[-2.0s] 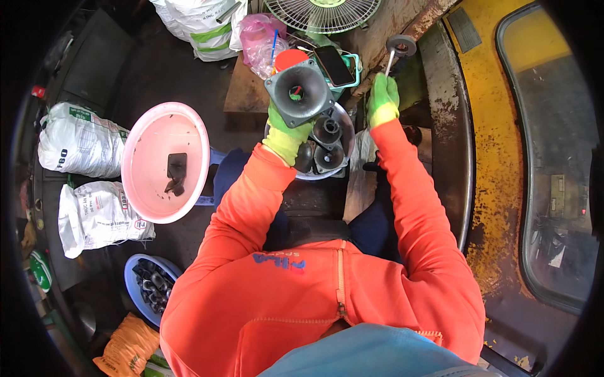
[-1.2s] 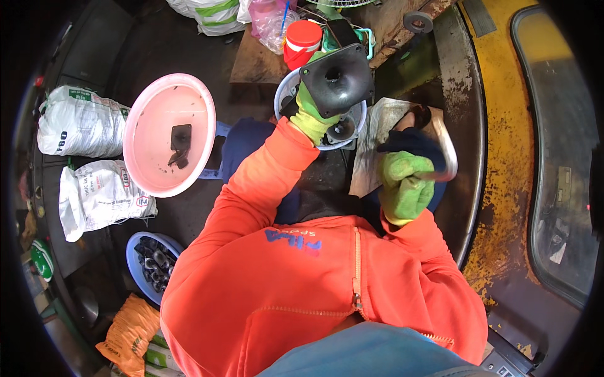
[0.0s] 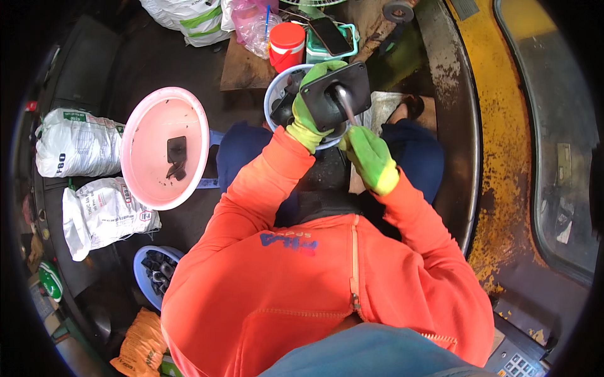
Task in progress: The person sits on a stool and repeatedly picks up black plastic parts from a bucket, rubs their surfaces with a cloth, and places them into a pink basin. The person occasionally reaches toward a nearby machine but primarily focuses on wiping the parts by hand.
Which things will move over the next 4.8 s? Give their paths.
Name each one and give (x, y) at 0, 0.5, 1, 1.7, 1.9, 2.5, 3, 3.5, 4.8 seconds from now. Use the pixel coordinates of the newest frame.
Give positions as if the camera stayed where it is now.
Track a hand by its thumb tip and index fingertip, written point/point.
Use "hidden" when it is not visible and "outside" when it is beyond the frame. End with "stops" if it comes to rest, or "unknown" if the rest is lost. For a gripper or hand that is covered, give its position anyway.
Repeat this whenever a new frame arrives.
black plastic horn part: (335, 95) (325, 89) (335, 97) (311, 66) (318, 67) (320, 85) (320, 90) (322, 90) (289, 54)
L-shaped metal hex key: (347, 106) (418, 119) (337, 115) (382, 75) (353, 85) (332, 101) (355, 99) (372, 106) hidden
left hand: (355, 89)/(350, 70) (352, 89)/(345, 66) (351, 88)/(351, 76) (333, 77)/(326, 59) (307, 65)/(309, 47) (347, 78)/(346, 69) (345, 84)/(339, 75) (347, 81)/(345, 71) (273, 58)/(281, 44)
right hand: (347, 148)/(347, 147) (370, 162)/(363, 164) (339, 130)/(329, 155) (376, 113)/(366, 106) (359, 120)/(349, 112) (346, 140)/(338, 136) (361, 143)/(348, 131) (366, 148)/(353, 134) (390, 43)/(405, 41)

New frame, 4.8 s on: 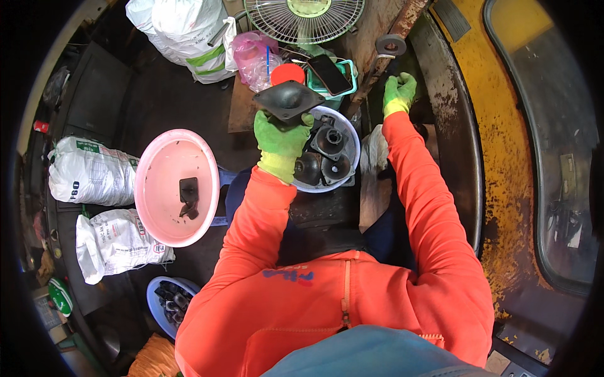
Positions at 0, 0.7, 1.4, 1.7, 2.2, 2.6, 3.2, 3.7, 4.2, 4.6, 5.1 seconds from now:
black plastic horn part: (288, 102) (351, 143) (359, 154) (356, 162) (355, 196) (355, 158) (349, 178) (351, 192) (360, 195) (328, 157) (314, 162)
yellow sliding machine door with window: (543, 170) (543, 170) (543, 170) (543, 170) (543, 170) (543, 170) (543, 170) (543, 170) (543, 170) (543, 170) (538, 108)
left hand: (273, 107)/(280, 92) (363, 155)/(358, 115) (371, 163)/(366, 132) (368, 178)/(370, 147) (353, 216)/(373, 194) (368, 175)/(371, 144) (356, 201)/(369, 170) (350, 212)/(371, 188) (349, 186)/(371, 182) (318, 139)/(335, 140) (302, 142)/(321, 150)
right hand: (388, 75)/(402, 71) (381, 130)/(365, 132) (345, 164)/(350, 133) (342, 198)/(336, 151) (351, 199)/(339, 173) (332, 186)/(337, 139) (338, 209)/(332, 169) (342, 204)/(337, 173) (381, 170)/(378, 161) unknown

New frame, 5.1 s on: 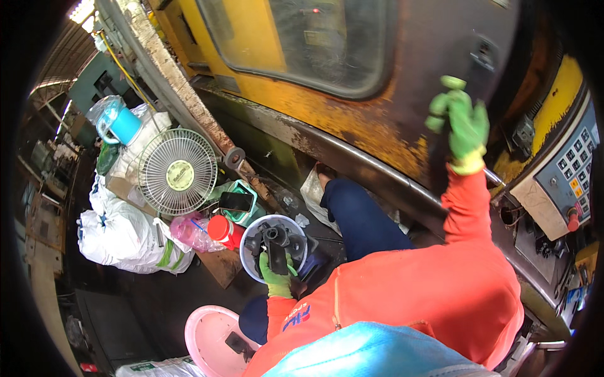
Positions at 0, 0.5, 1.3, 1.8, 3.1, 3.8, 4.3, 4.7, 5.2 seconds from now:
black plastic horn part: (277, 258) (276, 264) (265, 267) (280, 249) (240, 370) (221, 330) (292, 269) (271, 255) (249, 254)
black plastic horn part: hidden hidden outside outside (241, 360) (237, 364) stops
yellow sliding machine door with window: (335, 57) (240, 42) (237, 42) (237, 42) (241, 38) (245, 37) (264, 50) (294, 56) (381, 61)
left hand: (259, 255)/(274, 248) (258, 264)/(274, 254) (247, 267)/(261, 249) (253, 251)/(270, 223) (228, 366)/(231, 361) (209, 340)/(212, 320) (282, 264)/(291, 261) (252, 256)/(265, 246) (237, 251)/(247, 247)
right hand: (451, 94)/(442, 85) (276, 64)/(284, 59) (423, 4)/(429, 4) outside (255, 55)/(261, 30) (260, 56)/(262, 51) (320, 77)/(337, 61) (348, 80)/(361, 59) (450, 79)/(459, 65)

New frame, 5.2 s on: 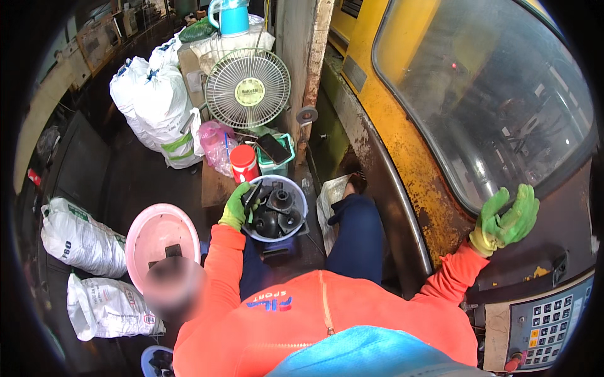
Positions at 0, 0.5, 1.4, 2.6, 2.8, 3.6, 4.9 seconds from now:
black plastic horn part: (252, 196) (252, 202) (256, 202) (256, 203) (257, 203) (283, 181) (287, 189)
left hand: (245, 185)/(254, 189) (248, 193)/(255, 196) (251, 195)/(254, 197) (250, 195)/(254, 198) (251, 195)/(255, 197) (279, 177)/(285, 165) (296, 192)/(286, 172)
right hand: (509, 188)/(522, 183) (509, 198)/(522, 192) (506, 196)/(518, 191) (507, 195)/(518, 190) (508, 195)/(517, 190) (425, 171)/(432, 157) (281, 201)/(282, 180)

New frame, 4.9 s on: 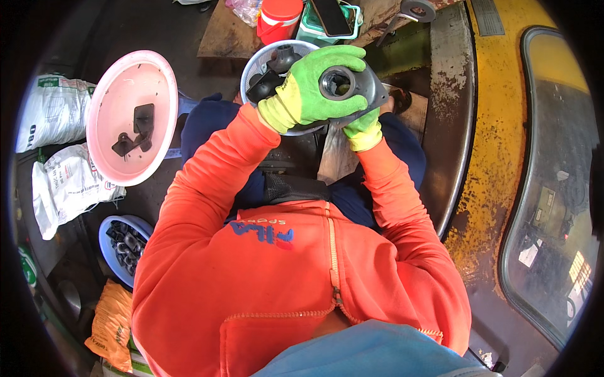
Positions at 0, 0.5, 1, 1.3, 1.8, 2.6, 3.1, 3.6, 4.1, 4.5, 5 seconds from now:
black plastic horn part: (347, 90) (339, 108) (351, 106) (357, 91) (349, 100) (349, 97) (341, 151) (352, 90) (350, 97) (349, 112) (344, 159)
left hand: (357, 102)/(361, 67) (344, 131)/(363, 102) (340, 121)/(368, 82) (366, 112)/(371, 73) (356, 122)/(371, 91) (358, 115)/(366, 82) (334, 174)/(365, 156) (361, 118)/(369, 73) (365, 122)/(367, 81) (356, 138)/(369, 105) (321, 183)/(366, 165)
right hand: (322, 96)/(338, 67) (315, 146)/(315, 93) (327, 115)/(328, 87) (337, 90)/(345, 67) (331, 121)/(329, 91) (330, 110)/(332, 84) (330, 161)/(319, 131) (332, 94)/(342, 66) (328, 105)/(332, 75) (324, 140)/(323, 101) (359, 140)/(332, 160)

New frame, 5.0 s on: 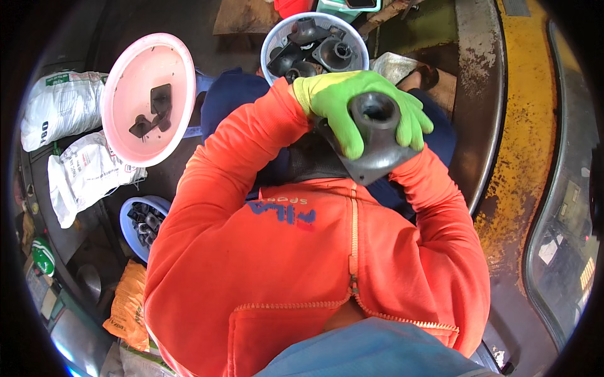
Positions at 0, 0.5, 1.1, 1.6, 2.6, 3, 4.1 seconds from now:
black plastic horn part: (374, 130) (347, 30) (347, 46) (339, 48) (334, 41) (351, 38) (340, 47)
small trimming knife: hidden (408, 76) (398, 57) (379, 49) (349, 79) (367, 86) (373, 55)
left hand: (350, 156)/(398, 137) (367, 35)/(363, 15) (326, 8)/(366, 16) (336, 10)/(363, 18) (322, 27)/(344, 4) (345, 49)/(355, 9) (329, 22)/(355, 16)
right hand: (389, 112)/(360, 132) (421, 46)/(389, 39) (396, 48)/(396, 35) (382, 59)/(379, 45) (361, 64)/(345, 60) (377, 62)/(353, 73) (377, 61)/(374, 47)

